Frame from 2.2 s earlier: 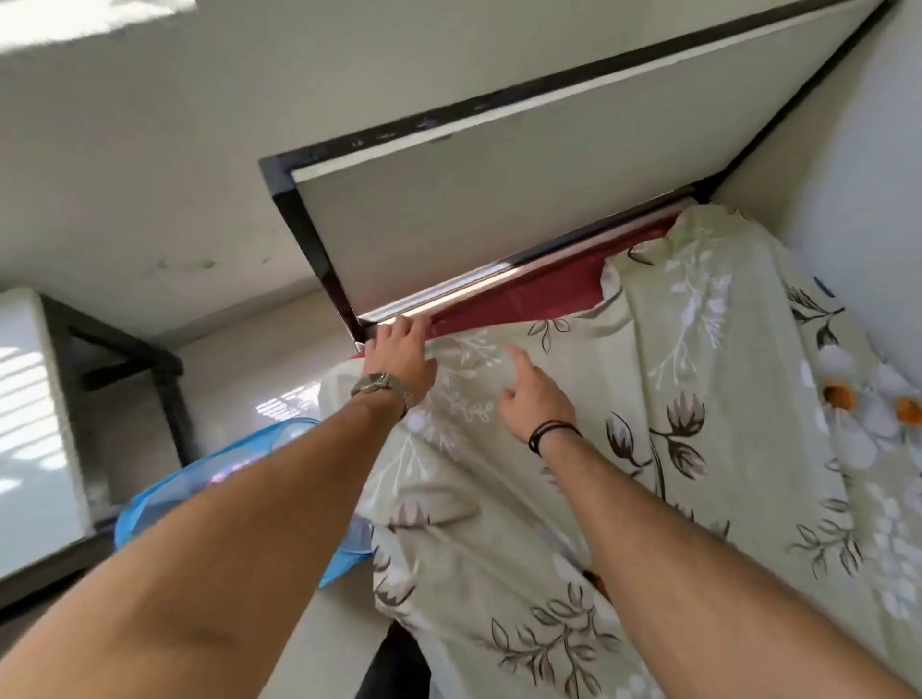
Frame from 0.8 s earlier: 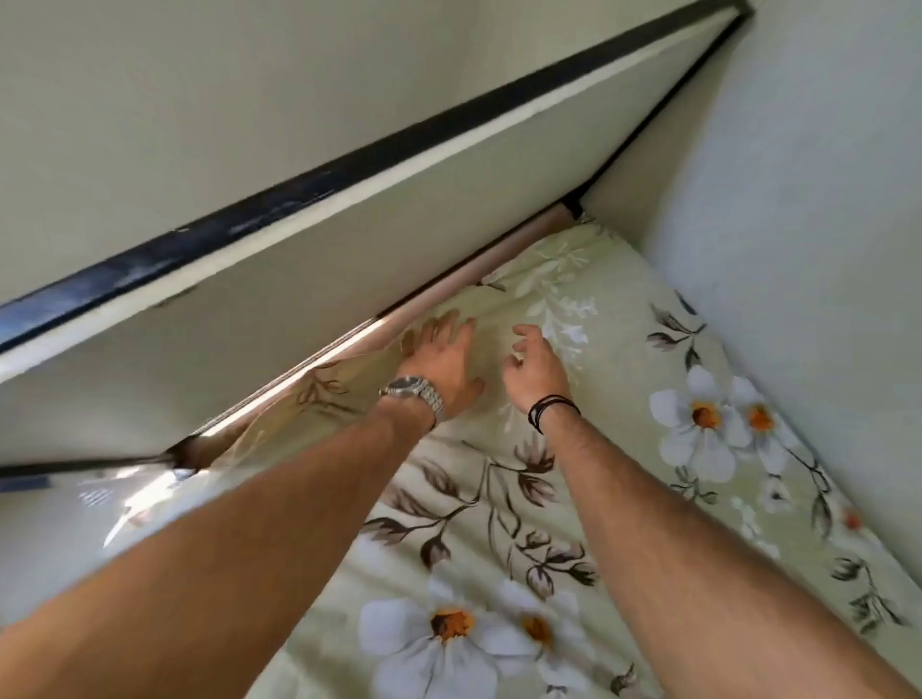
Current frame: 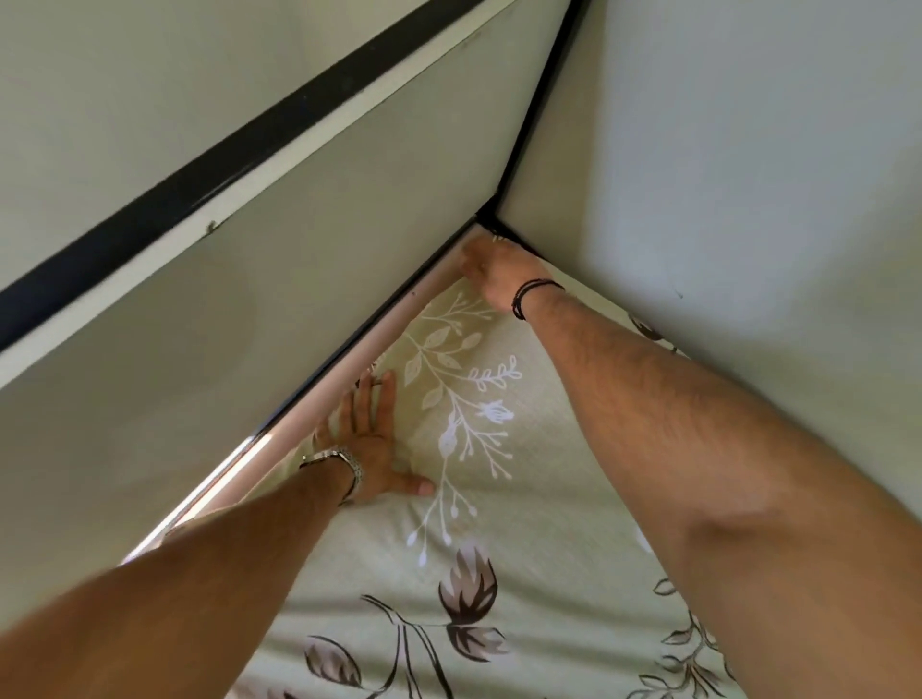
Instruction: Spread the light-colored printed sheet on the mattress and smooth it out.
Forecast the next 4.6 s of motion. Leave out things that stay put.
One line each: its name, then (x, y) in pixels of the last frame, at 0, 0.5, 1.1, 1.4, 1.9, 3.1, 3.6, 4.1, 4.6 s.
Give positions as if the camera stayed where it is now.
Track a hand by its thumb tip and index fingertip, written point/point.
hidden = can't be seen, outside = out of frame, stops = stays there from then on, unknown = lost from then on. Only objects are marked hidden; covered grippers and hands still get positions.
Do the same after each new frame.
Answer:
light green floral bedsheet: (490, 519) (484, 529) (477, 525) (464, 523) (516, 495) (506, 480) (501, 496) (497, 513) (484, 521)
left hand: (438, 490)/(381, 373) (439, 481)/(377, 363) (331, 390)/(332, 374) (340, 397)/(330, 403) (392, 354)/(386, 362) (390, 354)/(386, 377) unknown
right hand: (469, 261)/(468, 253) (466, 278)/(468, 260) (460, 277)/(459, 270) (411, 306)/(410, 293) (513, 243)/(531, 248) unknown

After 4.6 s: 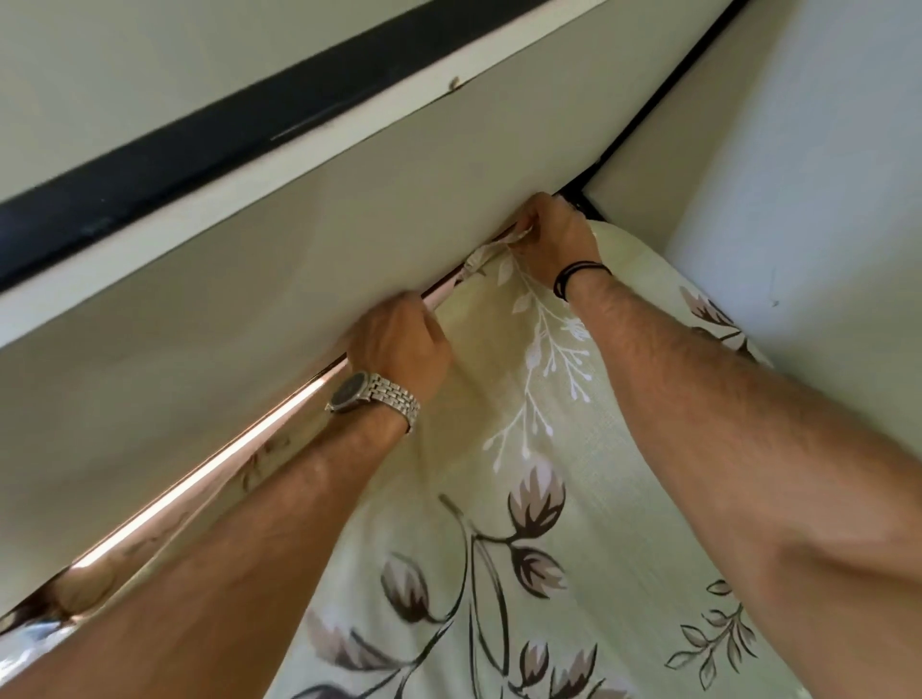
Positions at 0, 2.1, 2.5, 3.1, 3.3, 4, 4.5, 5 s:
light green floral bedsheet: (519, 504) (552, 473) (570, 455) (529, 482) (508, 499) (393, 594) (341, 627) (330, 636)
left hand: (426, 310)/(421, 315) (464, 327)/(439, 342) (465, 329)/(443, 344) (459, 330)/(442, 348) (451, 336)/(434, 347) outside outside outside
right hand: (528, 236)/(520, 230) (508, 262)/(512, 264) unknown

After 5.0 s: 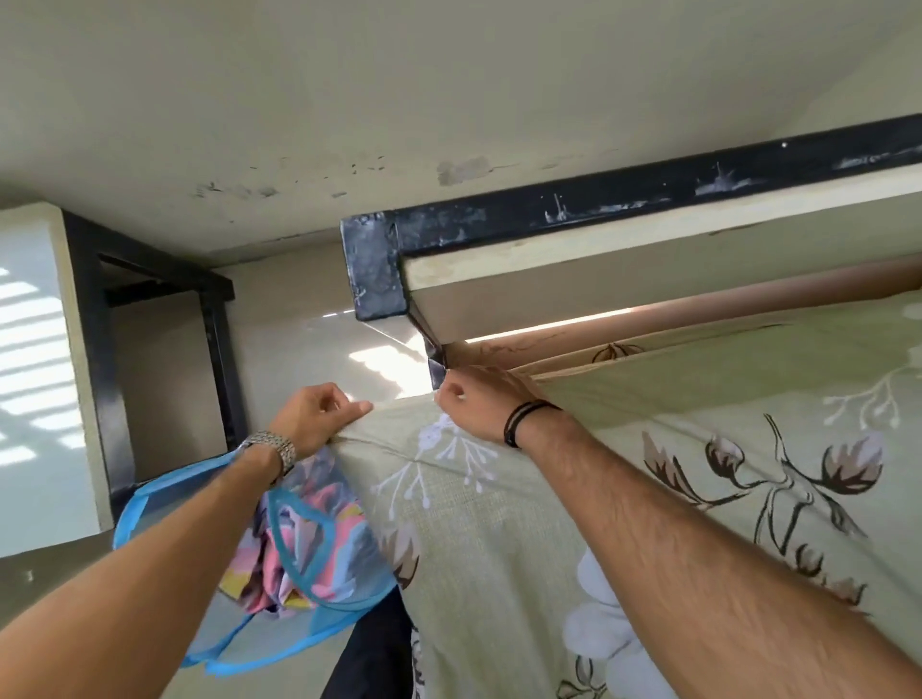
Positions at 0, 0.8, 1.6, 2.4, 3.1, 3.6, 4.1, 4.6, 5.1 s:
light green floral bedsheet: (677, 476) (659, 475) (655, 496) (701, 489) (649, 514) (649, 514) (649, 514) outside outside
left hand: (372, 404)/(347, 421) (350, 390)/(325, 386) (421, 377)/(436, 414) (454, 487)/(444, 450) (482, 651)/(461, 567) outside outside outside outside
right hand: (446, 391)/(464, 408) (482, 371)/(486, 361) (464, 383)/(453, 377) (478, 345)/(497, 364) outside outside outside outside outside

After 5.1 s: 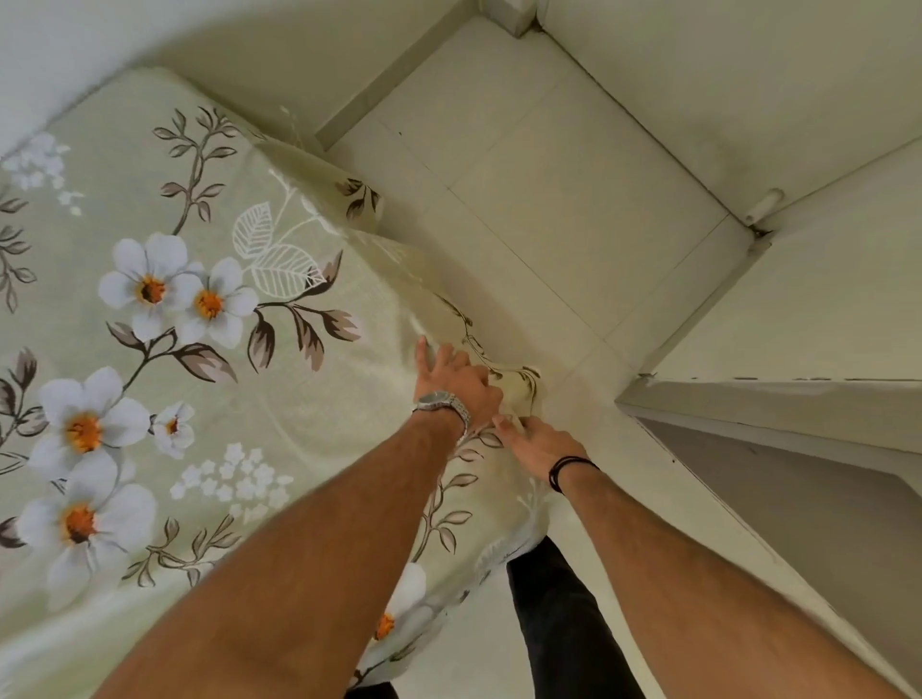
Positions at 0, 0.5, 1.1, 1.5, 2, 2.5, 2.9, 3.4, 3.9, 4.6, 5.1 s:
light green floral bedsheet: (216, 375) (187, 398) (132, 440) (147, 528) (140, 645) (149, 612) (137, 642) (74, 516) (65, 292) (23, 293) (126, 321)
left hand: (493, 389)/(482, 388) (459, 408)/(450, 403) (390, 374)/(391, 347) (424, 539)/(371, 522) (476, 574)/(482, 563) (426, 611)/(405, 592) (458, 594)/(462, 595) (321, 359)/(305, 372) (255, 189)/(252, 205) (194, 157)/(184, 186) (182, 169)/(140, 205)
right hand: (495, 407)/(515, 422) (447, 448)/(482, 464) (420, 422)/(429, 376) (523, 506)/(518, 466) (575, 476)/(569, 470) (517, 481)/(521, 471) (587, 456)/(575, 447) (369, 286)/(369, 291) (215, 127)/(205, 122) (182, 92)/(157, 76) (199, 130)/(201, 139)

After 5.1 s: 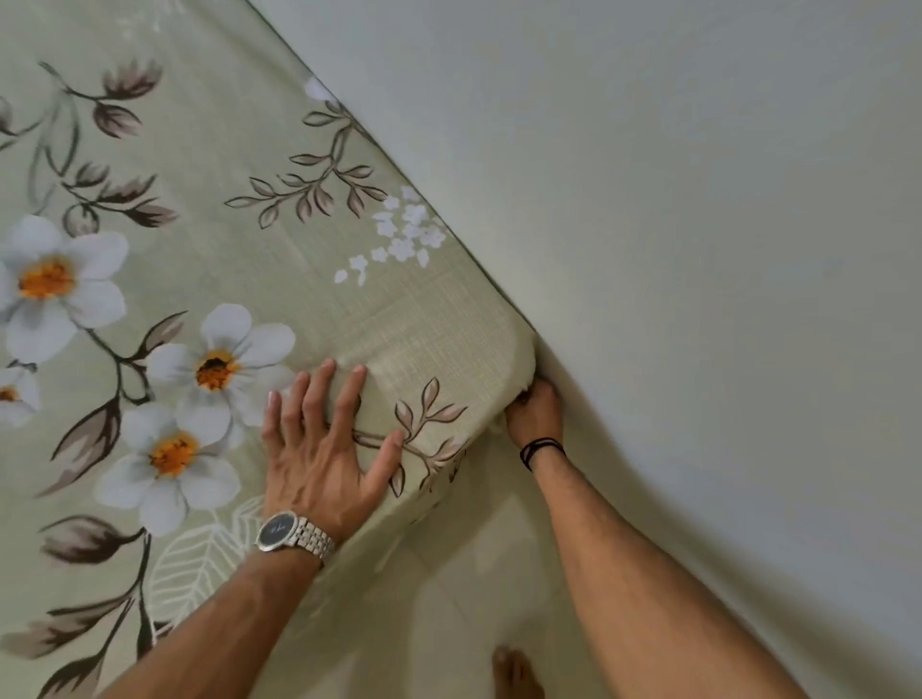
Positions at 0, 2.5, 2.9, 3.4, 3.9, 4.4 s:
light green floral bedsheet: (216, 331) (195, 314) (206, 333) (198, 340) (191, 346) (156, 359)
left hand: (394, 434)/(353, 372) (456, 409)/(429, 406) unknown
right hand: (512, 401)/(501, 402) (493, 364)/(458, 351) (527, 377)/(505, 383) unknown

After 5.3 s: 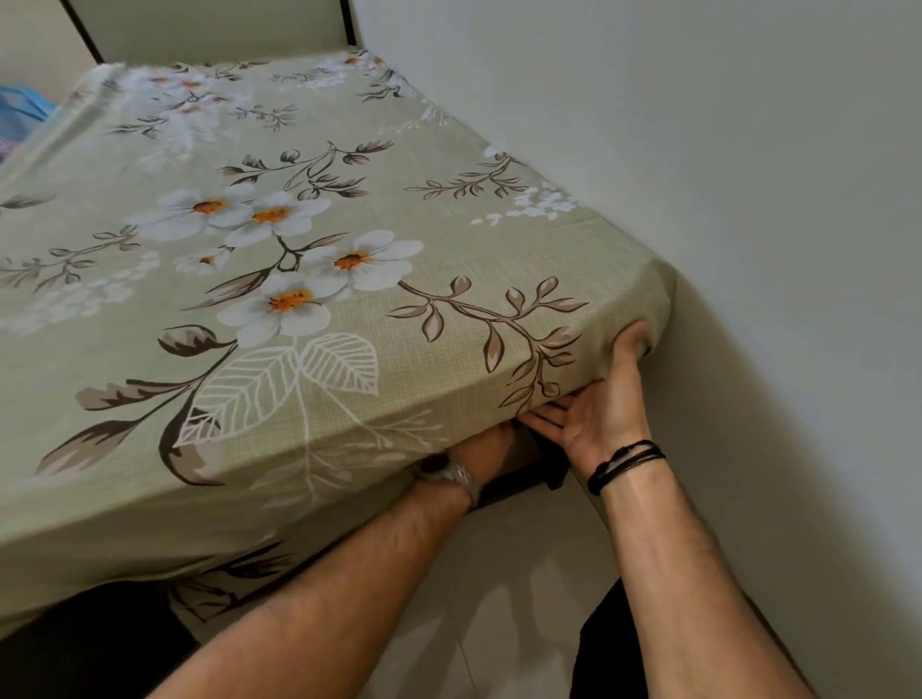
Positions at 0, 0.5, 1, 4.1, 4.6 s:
light green floral bedsheet: (288, 288) (279, 290) (238, 285) hidden (166, 330)
left hand: (532, 431)/(513, 402) (407, 464)/(378, 508) (382, 470)/(382, 470) unknown
right hand: (645, 325)/(562, 347) (643, 330)/(573, 350) (496, 384)/(443, 377) (97, 617)/(100, 583) (13, 594)/outside

